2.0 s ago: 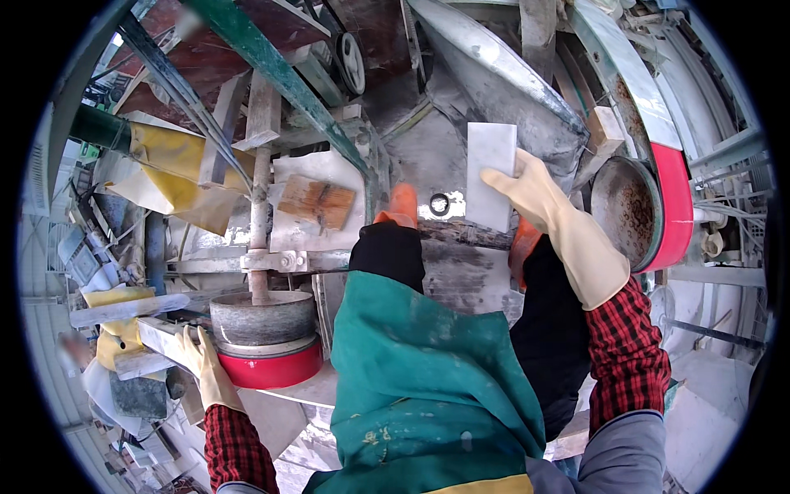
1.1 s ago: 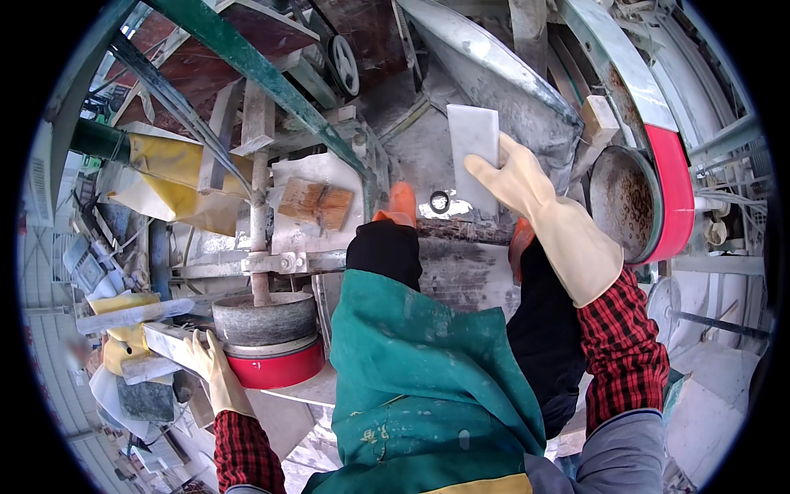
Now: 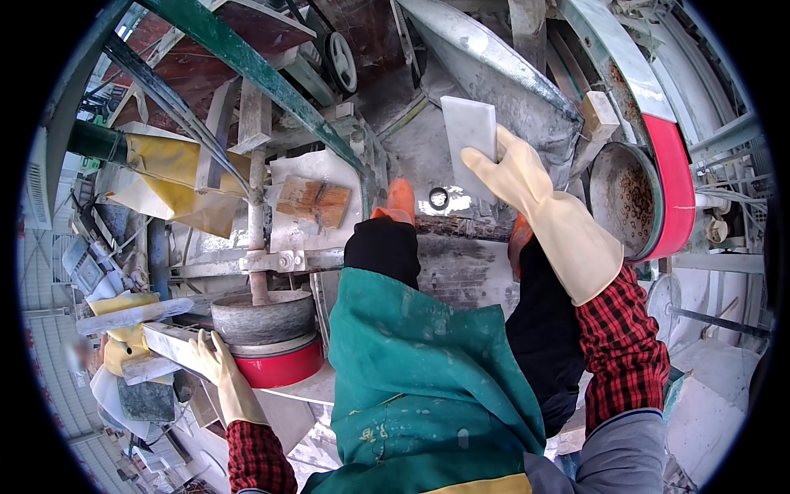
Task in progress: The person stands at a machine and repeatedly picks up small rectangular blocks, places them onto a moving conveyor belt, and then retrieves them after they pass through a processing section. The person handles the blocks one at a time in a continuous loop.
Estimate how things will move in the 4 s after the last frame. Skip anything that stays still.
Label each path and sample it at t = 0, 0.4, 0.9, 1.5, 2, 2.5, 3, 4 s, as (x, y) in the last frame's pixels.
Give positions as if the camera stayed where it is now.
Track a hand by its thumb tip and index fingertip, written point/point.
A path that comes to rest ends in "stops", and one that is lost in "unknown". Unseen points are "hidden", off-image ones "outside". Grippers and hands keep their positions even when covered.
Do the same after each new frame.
left hand: (214, 334)/(200, 330) (216, 335)/(204, 330) (219, 335)/(207, 329) (224, 336)/(213, 329) (229, 337)/(217, 330) (209, 338)/(194, 337) (214, 339)/(197, 337) (221, 342)/(207, 337)

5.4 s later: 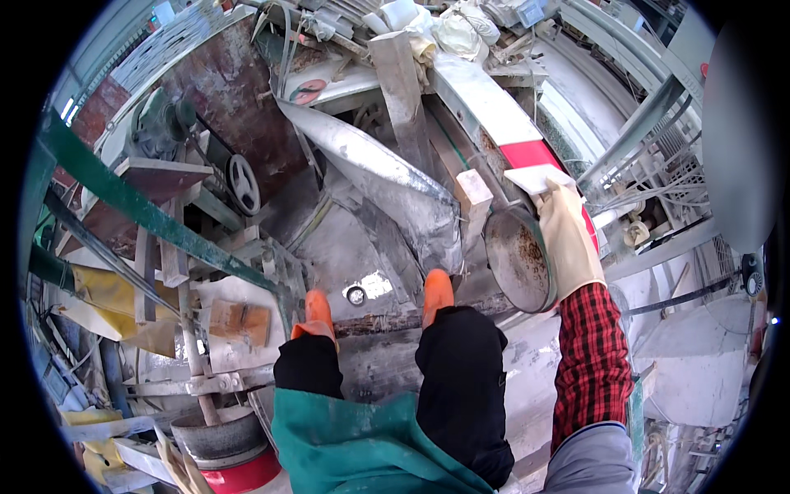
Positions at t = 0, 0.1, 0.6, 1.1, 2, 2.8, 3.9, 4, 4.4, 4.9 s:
white rectangular marble tile: (538, 179) (533, 171) (513, 151) (497, 151) stops
white rectangular marble tile: hidden hidden (344, 223) (367, 248) (354, 268) (342, 264) stops
left hand: (186, 451)/(165, 436) (183, 418)/(158, 394) (354, 273)/(357, 224) (351, 308)/(330, 239) (183, 463)/(168, 458) (188, 465)/(173, 460) (196, 465)/(180, 461) (197, 465)/(181, 461) (202, 467)/(184, 461) (208, 465)/(187, 459)
right hand: (542, 178)/(548, 169) (539, 172)/(547, 162) (515, 155)/(519, 157) (371, 259)/(364, 239) (359, 283)/(366, 259) (354, 279)/(360, 260) stops

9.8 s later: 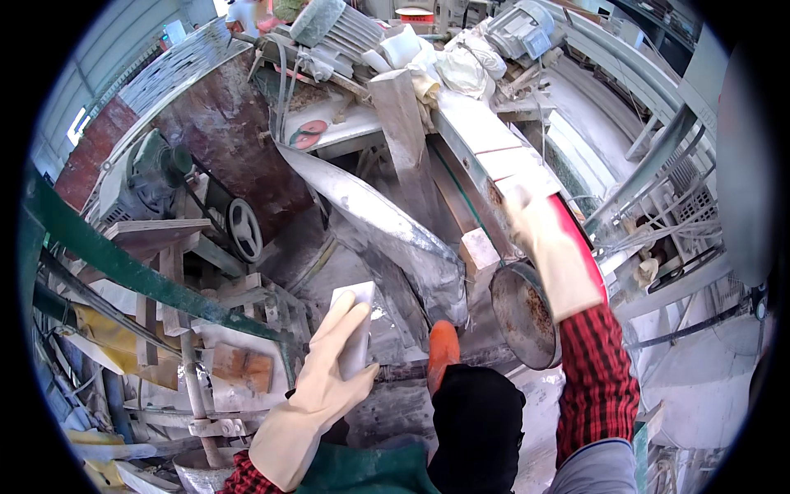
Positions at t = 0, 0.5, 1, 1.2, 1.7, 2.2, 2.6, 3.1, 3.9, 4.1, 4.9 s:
white rectangular marble tile: (527, 186) (509, 182) (509, 182) (509, 182) (509, 182) hidden hidden hidden hidden hidden hidden
white rectangular marble tile: (352, 327) (419, 246) (533, 208) (535, 205) (527, 204) (520, 193) (520, 193) (520, 193) hidden hidden hidden
white rectangular marble tile: hidden hidden hidden hidden hidden (255, 333) (518, 225) (536, 214) stops
white rectangular marble tile: hidden hidden hidden hidden hidden hidden hidden hidden (217, 369) (294, 301) (549, 241)
left hand: (366, 368)/(355, 311) (298, 385)/(271, 327) (188, 493)/(176, 493) (189, 491)/(176, 492) outside/(172, 490) (273, 369)/(244, 321) (201, 429)/(173, 398) (180, 493)/(168, 493) (237, 395)/(216, 349) (303, 365)/(278, 306) (173, 483)/(161, 482)
right hand: (496, 204)/(497, 213) (436, 260)/(448, 219) (536, 213)/(542, 205) (539, 211)/(540, 210) (536, 203)/(540, 193) (254, 344)/(260, 310) (525, 220)/(535, 207) (549, 219)/(550, 223) (245, 364)/(249, 328) (319, 306)/(330, 251) (552, 241)/(561, 230)

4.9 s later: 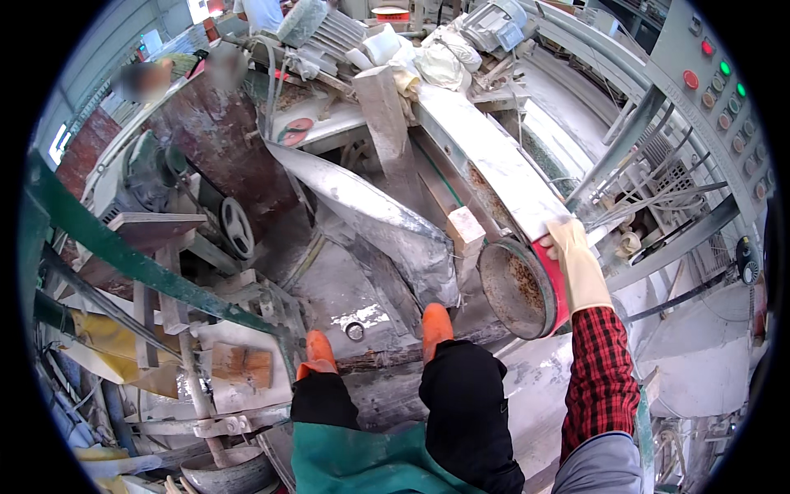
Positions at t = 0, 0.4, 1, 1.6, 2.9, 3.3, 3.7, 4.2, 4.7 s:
white rectangular marble tile: hidden hidden hidden hidden hidden hidden (146, 490) (457, 246) (570, 231)
left hand: (179, 474)/(166, 474) (175, 471)/(155, 464) (174, 483)/(160, 480) (176, 483)/(161, 478) (183, 490)/(164, 480) (181, 489)/(160, 476) (177, 443)/(153, 425) (398, 307)/(395, 245) (170, 463)/(154, 458)
right hand: (551, 225)/(560, 216) (381, 268)/(380, 241) (368, 327)/(352, 309) (360, 326)/(354, 305) (360, 333)/(349, 313) (363, 333)/(350, 312) (335, 331)/(323, 306) (457, 249)/(469, 217) (551, 229)/(560, 223)

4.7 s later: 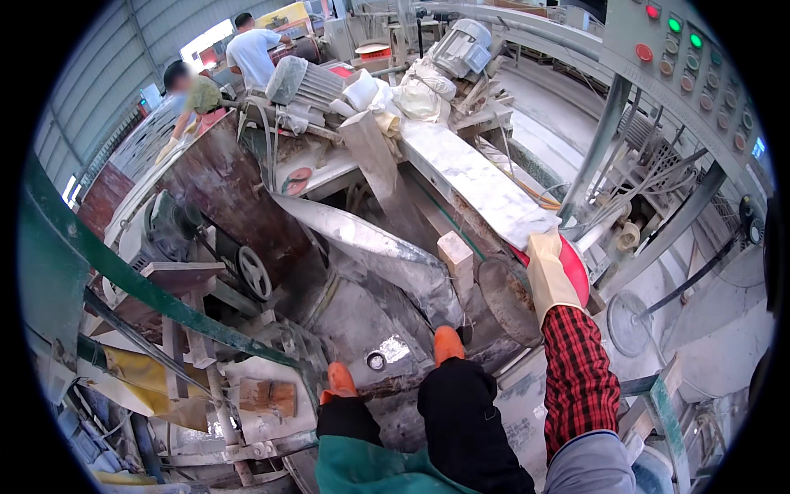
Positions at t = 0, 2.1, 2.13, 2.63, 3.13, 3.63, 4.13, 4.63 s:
white rectangular marble tile: (533, 231) (519, 224) (519, 224) (519, 224) (519, 224) hidden hidden hidden
white rectangular marble tile: hidden hidden hidden (384, 285) (541, 235) (532, 234) stops
left hand: outside/(183, 492) outside/(180, 492) (202, 490)/(179, 480) (392, 335)/(374, 285) outside/(185, 490) outside outside outside
right hand: (530, 232)/(539, 224) (383, 346)/(372, 330) (379, 347)/(368, 330) (387, 295)/(390, 268) (541, 242)/(551, 230) (497, 240)/(509, 234) (387, 347)/(384, 330) (375, 353)/(368, 335)

